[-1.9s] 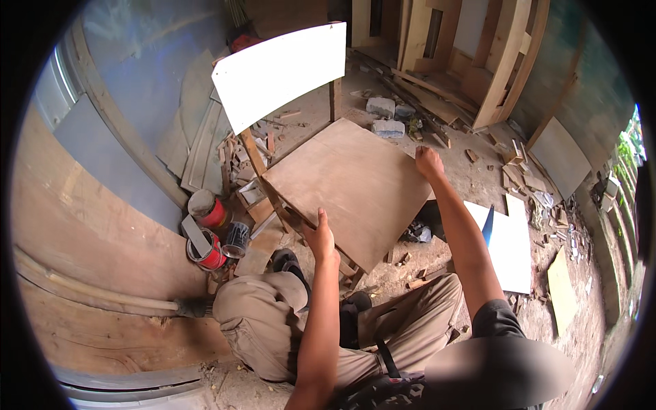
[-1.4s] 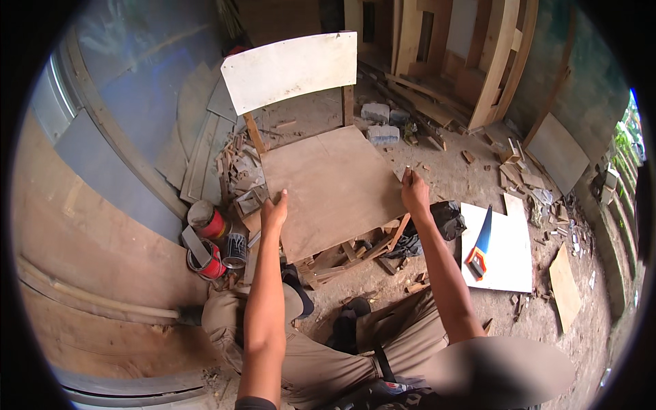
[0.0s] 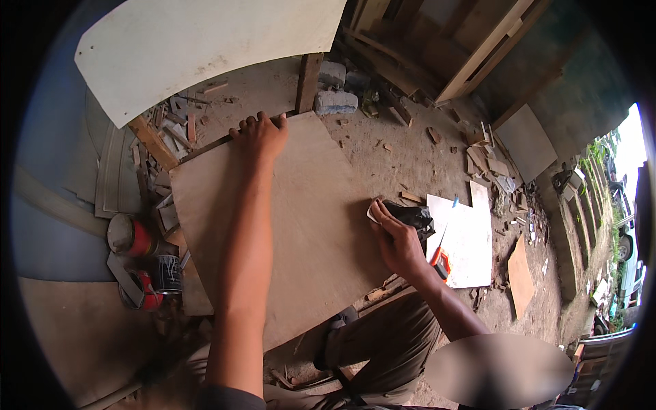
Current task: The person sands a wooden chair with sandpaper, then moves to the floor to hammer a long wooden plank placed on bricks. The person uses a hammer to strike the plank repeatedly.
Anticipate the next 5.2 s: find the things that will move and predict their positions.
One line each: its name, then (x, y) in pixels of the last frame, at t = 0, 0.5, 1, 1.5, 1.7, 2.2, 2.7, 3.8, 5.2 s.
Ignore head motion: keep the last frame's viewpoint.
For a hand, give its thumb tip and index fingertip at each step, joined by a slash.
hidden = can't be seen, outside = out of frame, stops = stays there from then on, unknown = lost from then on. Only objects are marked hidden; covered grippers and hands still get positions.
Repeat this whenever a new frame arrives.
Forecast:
wooden chair with white backrest: (282, 190) (280, 195) (283, 193) (280, 188) (275, 195) (268, 201) (283, 195) (282, 196) (261, 207)
piece of sandpaper: (375, 211) (355, 186) (330, 142) (384, 237) (343, 174) (383, 241) (322, 126) (314, 130) (303, 172)
right hand: (376, 224)/(373, 201) (364, 205)/(355, 186) (329, 158)/(323, 142) (384, 270)/(375, 241) (340, 200)/(333, 178) (382, 276)/(380, 246) (319, 138)/(319, 122) (329, 162)/(324, 145) (302, 188)/(309, 178)

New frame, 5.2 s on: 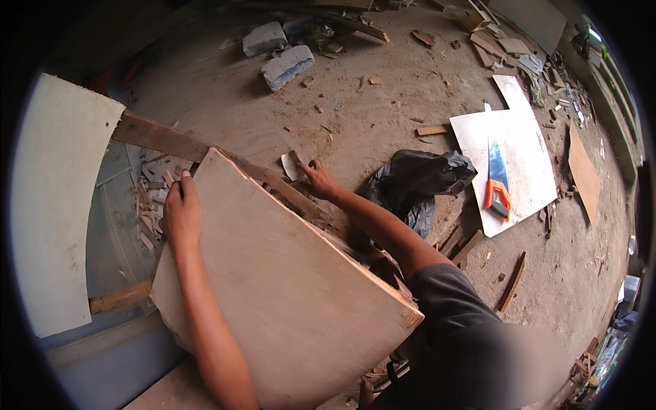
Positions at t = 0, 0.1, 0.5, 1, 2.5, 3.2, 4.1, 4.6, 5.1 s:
wooden chair with white backrest: (246, 266) (243, 263) (241, 237) (241, 247) (252, 225) (260, 225) (262, 224) (257, 225) (255, 226)
piece of sandpaper: (292, 165) (293, 161) (301, 149) (284, 119) (107, 49) (157, 79) hidden hidden (102, 8)
left hand: (186, 173)/(186, 182) (188, 171)/(188, 181) (198, 162)/(198, 176) (195, 165)/(191, 179) (204, 144)/(207, 148) (210, 144)/(213, 147) stops
right hand: (300, 183)/(302, 166) (298, 183)/(298, 168) (316, 156)/(313, 151) (293, 103)/(291, 108) (107, 78)/(90, 54) (156, 82)/(144, 67) unknown

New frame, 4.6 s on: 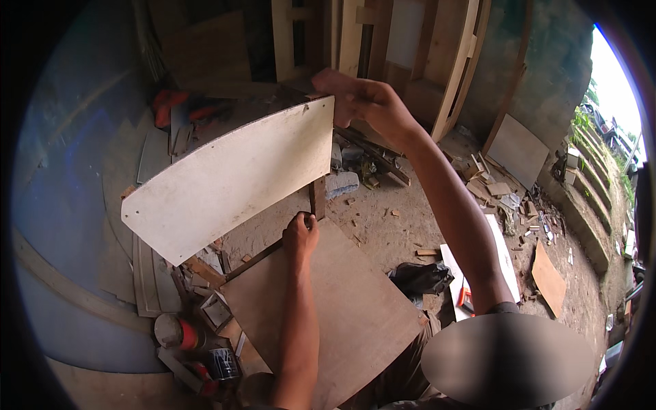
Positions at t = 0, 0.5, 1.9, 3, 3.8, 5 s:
wooden chair with white backrest: (318, 277) (315, 277) (320, 280) (296, 309) (299, 297) (306, 306)
piece of sandpaper: (334, 92) (339, 111) (343, 162) (301, 194) (304, 184) (278, 207)
left hand: (312, 216)/(307, 218) (310, 217)/(305, 219) (309, 216)/(304, 219) (202, 151)/(185, 150) (221, 150)/(189, 161) (193, 146)/(191, 153)
right hand: (346, 99)/(336, 91) (344, 115)/(333, 109) (343, 176)/(337, 160) (302, 186)/(300, 184) (284, 192)/(286, 180) (261, 230)/(271, 193)

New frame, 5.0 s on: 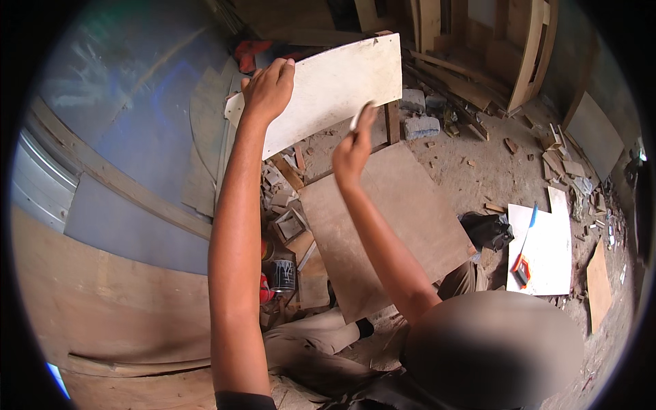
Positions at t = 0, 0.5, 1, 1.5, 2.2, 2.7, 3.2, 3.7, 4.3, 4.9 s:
wooden chair with white backrest: (374, 205) (367, 200) (372, 199) (369, 198) (372, 198) (360, 202) (367, 200) (381, 200) (377, 196) (360, 210)
piece of sandpaper: (362, 117) (379, 87) (381, 37) (358, 37) (262, 78) (250, 90) (371, 38) (362, 40) (354, 37) (231, 109)
left hand: (291, 62)/(289, 70) (289, 57)/(291, 64) (249, 87)/(231, 83) (271, 101)/(249, 93) (272, 99)/(259, 93) (277, 102)/(263, 97) (270, 102)/(261, 99) (266, 105)/(256, 101) (266, 104)/(255, 100) (258, 165)/(260, 156)
right hand: (345, 136)/(356, 104) (360, 103)/(359, 75) (382, 61)/(372, 29) (358, 55)/(344, 36) (274, 92)/(259, 78) (267, 101)/(251, 84) (379, 52)/(358, 34) (379, 53)/(364, 36) (357, 54)/(342, 40) (252, 142)/(254, 133)

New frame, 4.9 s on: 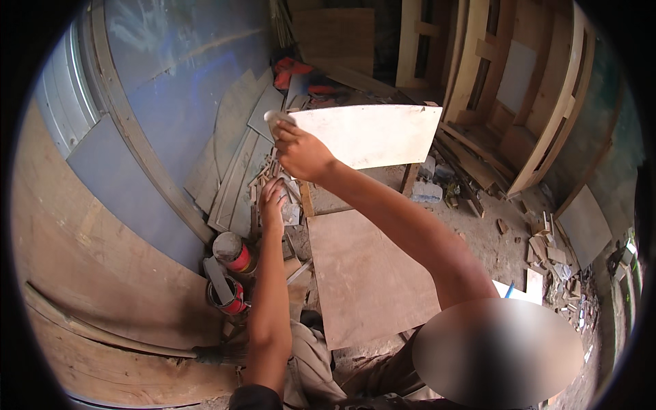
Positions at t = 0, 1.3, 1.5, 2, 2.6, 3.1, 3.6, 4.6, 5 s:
wooden chair with white backrest: (364, 251) (370, 246) stops
piece of sandpaper: (279, 123) (271, 124) (285, 171) (273, 139) (276, 157) (290, 178) (271, 149) (271, 144) (277, 154)
left hand: (280, 183)/(283, 175) (288, 142)/(290, 139) (294, 174)/(288, 163) (287, 150)/(285, 142) (290, 159)/(287, 151) (298, 186)/(293, 171) (279, 158)/(279, 153) (286, 148)/(283, 139) (289, 160)/(284, 151)
right hand: (287, 160)/(291, 153) (376, 233)/(377, 228) (370, 232)/(371, 228) stops

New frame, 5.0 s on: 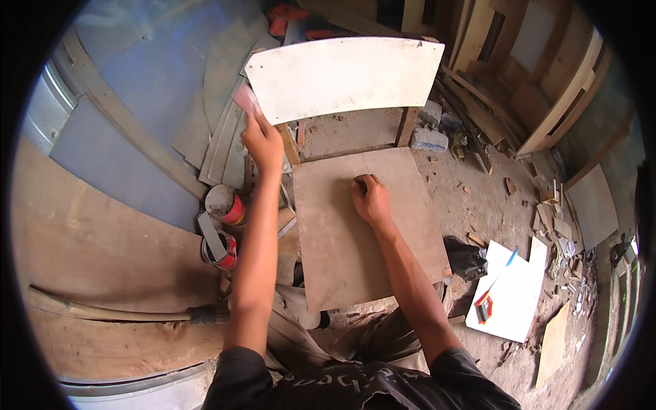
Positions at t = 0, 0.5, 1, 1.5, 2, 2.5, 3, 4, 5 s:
piece of sandpaper: (247, 100) (276, 141) (260, 99) (249, 52) (311, 162) (348, 176) (333, 175) (336, 119) (388, 116)
left hand: (259, 106)/(256, 96) (284, 152)/(279, 141) (278, 100)/(256, 87) (274, 73)/(250, 56) (310, 174)/(317, 156) (335, 187)/(328, 156) (320, 174)/(319, 164) (324, 198)/(294, 181) (319, 199)/(292, 182)
right hand: (355, 184)/(358, 180) (357, 181)/(359, 180) (357, 181)/(360, 179) (360, 182)/(361, 179) (363, 173)/(364, 176) (362, 174)/(357, 174) (354, 173)/(354, 175) (342, 112)/(338, 104) (390, 108)/(388, 99)

